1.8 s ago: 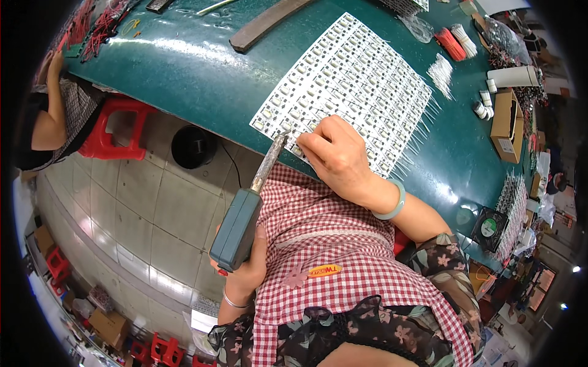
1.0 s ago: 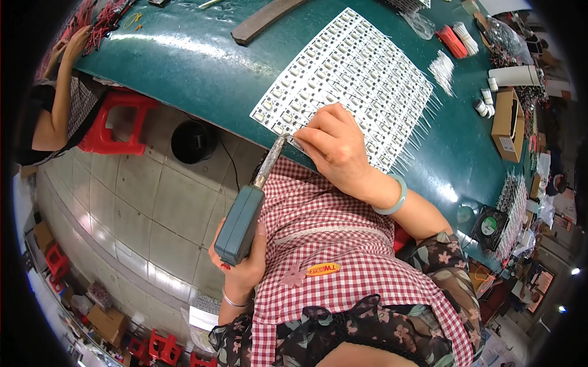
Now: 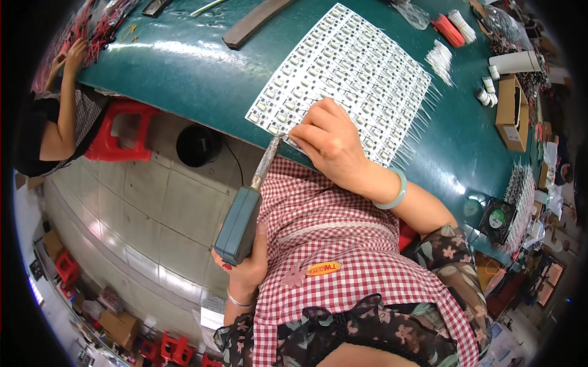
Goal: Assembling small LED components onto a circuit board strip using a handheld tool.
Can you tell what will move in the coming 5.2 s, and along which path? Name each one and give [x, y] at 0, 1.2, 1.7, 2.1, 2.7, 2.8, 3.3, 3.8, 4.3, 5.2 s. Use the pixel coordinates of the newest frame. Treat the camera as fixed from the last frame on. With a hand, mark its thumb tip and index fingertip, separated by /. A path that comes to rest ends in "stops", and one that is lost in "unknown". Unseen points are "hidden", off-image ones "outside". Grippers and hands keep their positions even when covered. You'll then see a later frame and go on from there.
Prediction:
teal soldering gun: [243, 207] [91, 44] hidden hidden [155, 56] [157, 67] [185, 105] [186, 138] [182, 154] [202, 187]
small bunch of white wires: hidden hidden hidden hidden hidden hidden hidden [449, 93] [440, 89] [289, 138]
left hand: [261, 228]/[250, 219] [132, 40]/[122, 40] unknown

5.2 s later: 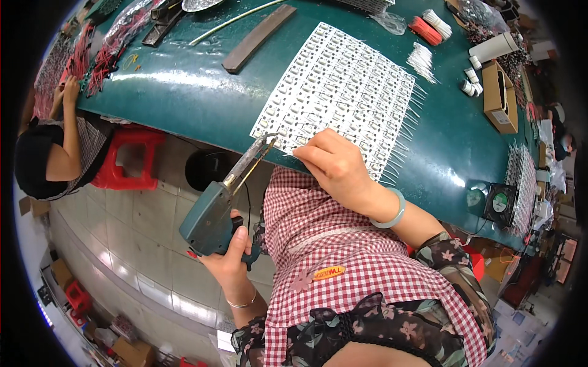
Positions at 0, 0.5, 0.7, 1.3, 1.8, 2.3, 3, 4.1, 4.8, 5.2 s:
teal soldering gun: [213, 206] [237, 216] [240, 217] [237, 224] [240, 221] [245, 217] [237, 221] [230, 215] [233, 215] [229, 220]
small bunch of white wires: [290, 153] [288, 158] [287, 157] [287, 157] [286, 158] [286, 158] [285, 157] [270, 150] stops
left hand: [242, 228]/[220, 207] [254, 234]/[240, 226] [253, 235]/[240, 226] [255, 238]/[243, 230] [257, 236]/[244, 228] [259, 233]/[249, 230] [252, 236]/[239, 226] [244, 229]/[231, 220] [247, 231]/[237, 223] [245, 234]/[232, 225]

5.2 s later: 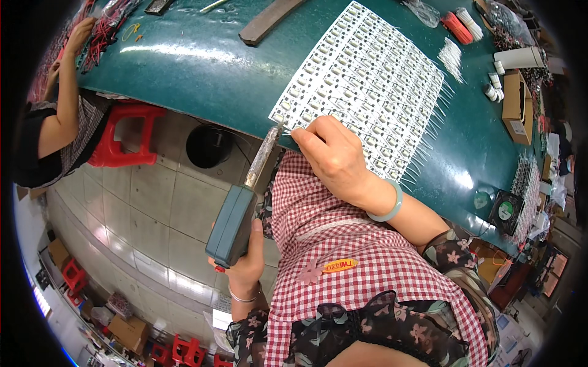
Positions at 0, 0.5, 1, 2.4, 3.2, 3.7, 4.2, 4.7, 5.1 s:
teal soldering gun: [237, 208] [240, 203] [233, 208] [238, 211] [240, 203] [247, 196] [237, 203] [246, 194] [224, 203]
small bunch of white wires: [288, 134] [289, 134] [288, 134] [294, 129] [297, 123] [299, 122] [299, 122] [299, 122] [304, 123]
left hand: [255, 223]/[240, 214] [256, 220]/[243, 212] [250, 224]/[234, 212] [257, 224]/[244, 216] [258, 217]/[244, 207] [262, 213]/[250, 203] [255, 216]/[240, 204] [263, 210]/[250, 203] [252, 218]/[227, 200]
right hand: [303, 141]/[297, 134] [302, 141]/[296, 133] [306, 148]/[300, 137] [313, 136]/[301, 128] [315, 136]/[311, 126] stops

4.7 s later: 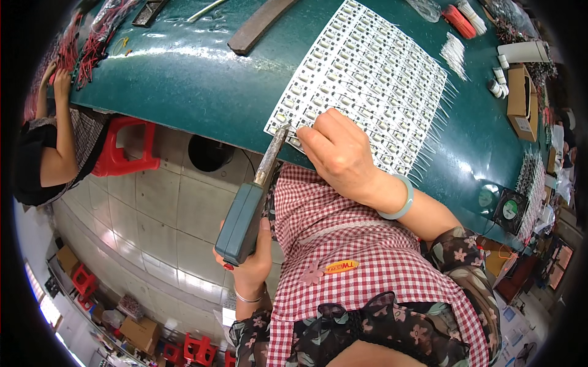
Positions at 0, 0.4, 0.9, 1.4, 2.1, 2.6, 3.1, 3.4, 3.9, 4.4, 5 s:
teal soldering gun: [246, 206] [225, 218] [230, 213] [244, 208] [237, 215] [239, 206] [246, 200] [248, 197] [243, 203] [236, 202] [221, 186]
small bunch of white wires: [295, 133] [300, 135] [308, 137] [301, 123] [300, 124] [310, 122] [302, 121] [300, 122] [300, 121] hidden hidden
left hand: [263, 222]/[251, 215] [253, 231]/[228, 214] [255, 227]/[232, 210] [261, 223]/[247, 211] [257, 227]/[238, 215] [260, 222]/[240, 205] [264, 214]/[252, 205] [264, 213]/[253, 206] [263, 217]/[248, 205] [259, 215]/[241, 200] [245, 199]/[228, 186]

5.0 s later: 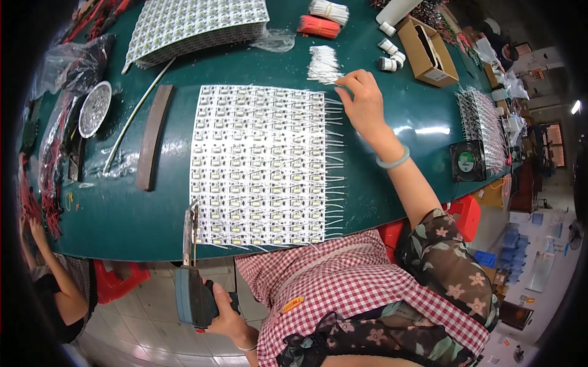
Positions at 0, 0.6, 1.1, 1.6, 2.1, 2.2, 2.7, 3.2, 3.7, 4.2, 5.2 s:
teal soldering gun: [192, 283] [189, 269] [190, 272] [190, 281] [186, 279] [189, 278] [203, 286] [207, 285] [213, 281] [205, 299] [200, 293]
small bunch of white wires: hidden [328, 77] [342, 84] [339, 89] [310, 95] [266, 145] [214, 213] stops
left hand: [212, 285]/[197, 280] [214, 267]/[194, 270] [210, 275]/[198, 271] [211, 283]/[198, 278] [216, 283]/[198, 277] [218, 285]/[196, 279] [226, 293]/[207, 288] [227, 291]/[214, 290] [229, 293]/[216, 291] [226, 301]/[203, 296] [224, 300]/[202, 294]
right hand: [336, 90]/[335, 86] [333, 79]/[332, 78] [351, 83]/[350, 82] [349, 87]/[346, 86] [317, 100]/[315, 96] [277, 144]/[271, 139] [231, 211]/[221, 210] stops

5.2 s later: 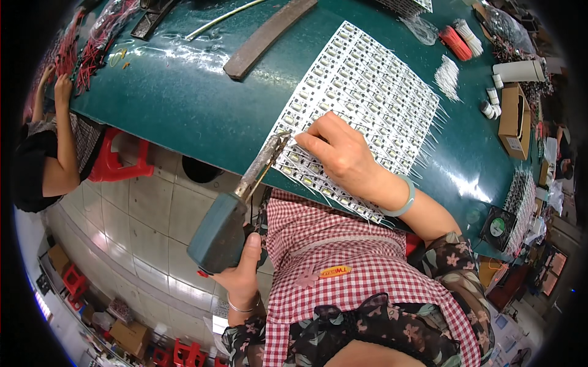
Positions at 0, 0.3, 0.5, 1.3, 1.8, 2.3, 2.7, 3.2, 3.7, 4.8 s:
teal soldering gun: [226, 216] [204, 204] [208, 208] [250, 206] [248, 203] [241, 208] [239, 206] [244, 204] [252, 203] [237, 215]
small bunch of white wires: [293, 140] [294, 139] [306, 139] [299, 136] [298, 136] [298, 136] [308, 133] [302, 131] stops
left hand: [251, 236]/[228, 218] [238, 242]/[220, 208] [241, 240]/[226, 208] [265, 227]/[249, 211] [266, 224]/[254, 215] [257, 227]/[241, 209] [257, 225]/[242, 207] [265, 222]/[252, 210] [268, 221]/[256, 212] [258, 229]/[243, 216]
right hand: [314, 151]/[306, 139] [316, 154]/[308, 141] [329, 157]/[317, 138] [319, 147]/[306, 134] [318, 150]/[308, 135] [317, 150]/[309, 135] [330, 148]/[321, 137] [322, 138]/[315, 132] stops

